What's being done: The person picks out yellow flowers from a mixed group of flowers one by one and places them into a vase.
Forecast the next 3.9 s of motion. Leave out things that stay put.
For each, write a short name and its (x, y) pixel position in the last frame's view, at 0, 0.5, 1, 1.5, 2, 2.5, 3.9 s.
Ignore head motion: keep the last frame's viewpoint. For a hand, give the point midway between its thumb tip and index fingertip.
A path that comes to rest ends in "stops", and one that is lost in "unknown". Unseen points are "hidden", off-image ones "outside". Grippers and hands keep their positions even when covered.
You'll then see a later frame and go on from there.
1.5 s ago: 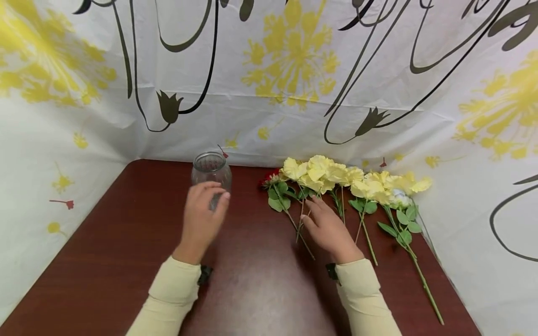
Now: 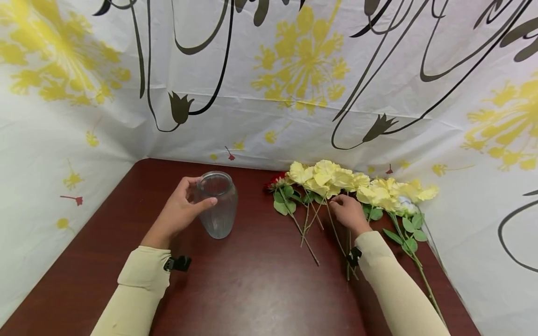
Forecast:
clear glass vase: (217, 205) (217, 210) (218, 213) (223, 215) stops
yellow iris flower: (326, 175) (326, 175) (326, 175) (327, 172) (331, 157) (330, 148) (345, 159)
left hand: (215, 190) (214, 196) (215, 199) (220, 201) stops
right hand: (336, 201) (332, 200) (329, 200) (330, 197) (335, 184) (327, 172) (301, 172)

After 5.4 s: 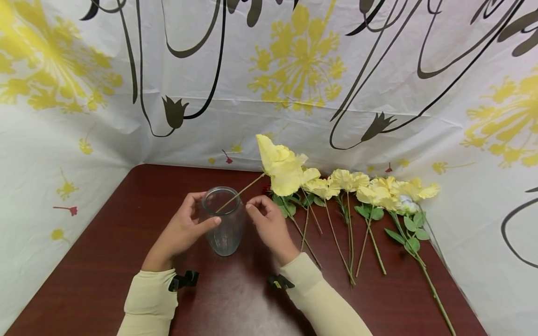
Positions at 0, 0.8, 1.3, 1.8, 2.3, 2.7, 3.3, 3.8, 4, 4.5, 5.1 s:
yellow iris flower: (309, 175) (309, 175) (309, 175) (310, 176) (307, 172) (312, 161) (332, 147) (369, 150) (375, 156) (370, 164) (316, 160)
right hand: (253, 205) (315, 198) (311, 197) (311, 199) (313, 196) (312, 183) (326, 170) (341, 167) (342, 170) (327, 170) (280, 173)

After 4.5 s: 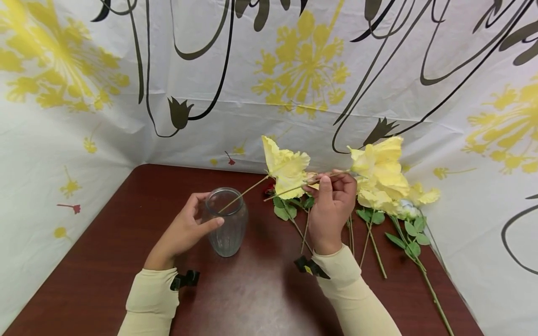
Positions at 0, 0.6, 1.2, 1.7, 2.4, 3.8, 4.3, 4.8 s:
yellow iris flower: (377, 168) (323, 164) (289, 163) (257, 166) (251, 176) stops
yellow iris flower: (326, 190) (326, 190) (326, 190) (326, 190) (326, 190) (322, 191) (322, 183) (325, 174)
right hand: (331, 173) (285, 176) (259, 181) (245, 189) (289, 198) (332, 212) (334, 206) (333, 193)

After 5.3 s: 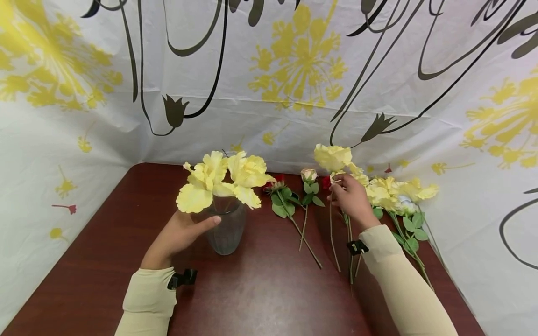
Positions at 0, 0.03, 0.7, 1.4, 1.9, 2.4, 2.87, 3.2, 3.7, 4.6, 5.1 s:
yellow iris flower: (333, 160) (334, 159) (360, 148) (400, 156) (399, 165) (399, 165) (361, 157) (327, 164) (296, 164) (269, 171) (269, 171)
right hand: (337, 181) (337, 180) (348, 171) (368, 168) (358, 169) (356, 167) (323, 169) (292, 175) (268, 179) (300, 205) (351, 200)

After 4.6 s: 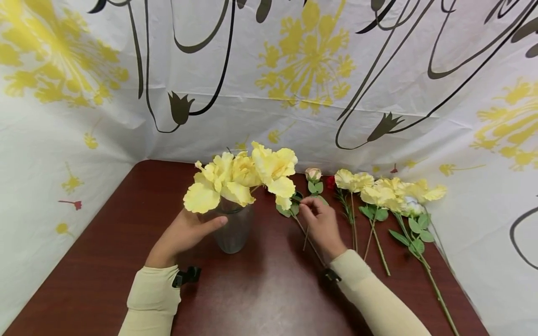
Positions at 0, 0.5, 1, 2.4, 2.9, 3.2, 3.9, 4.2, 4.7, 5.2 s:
yellow iris flower: (354, 182) (354, 182) (354, 181) (358, 160) (380, 146) (398, 139) (454, 169) (452, 178) (427, 174) (382, 172)
right hand: (306, 204) (357, 200) (359, 202) (363, 186) (369, 171) (375, 167) (399, 175) (397, 177) (374, 172) (332, 173)

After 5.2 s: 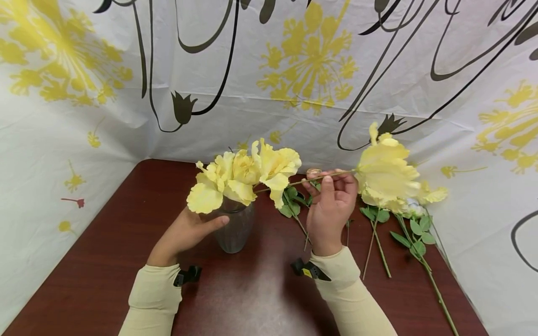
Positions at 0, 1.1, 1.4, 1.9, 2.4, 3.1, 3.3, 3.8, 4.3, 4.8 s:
yellow iris flower: (384, 172) (314, 162) (299, 163) (291, 156) (287, 162) stops
right hand: (334, 173) (282, 177) (268, 177) (261, 177) (279, 190) (372, 195) (382, 207) (384, 217) (381, 223) (385, 216)

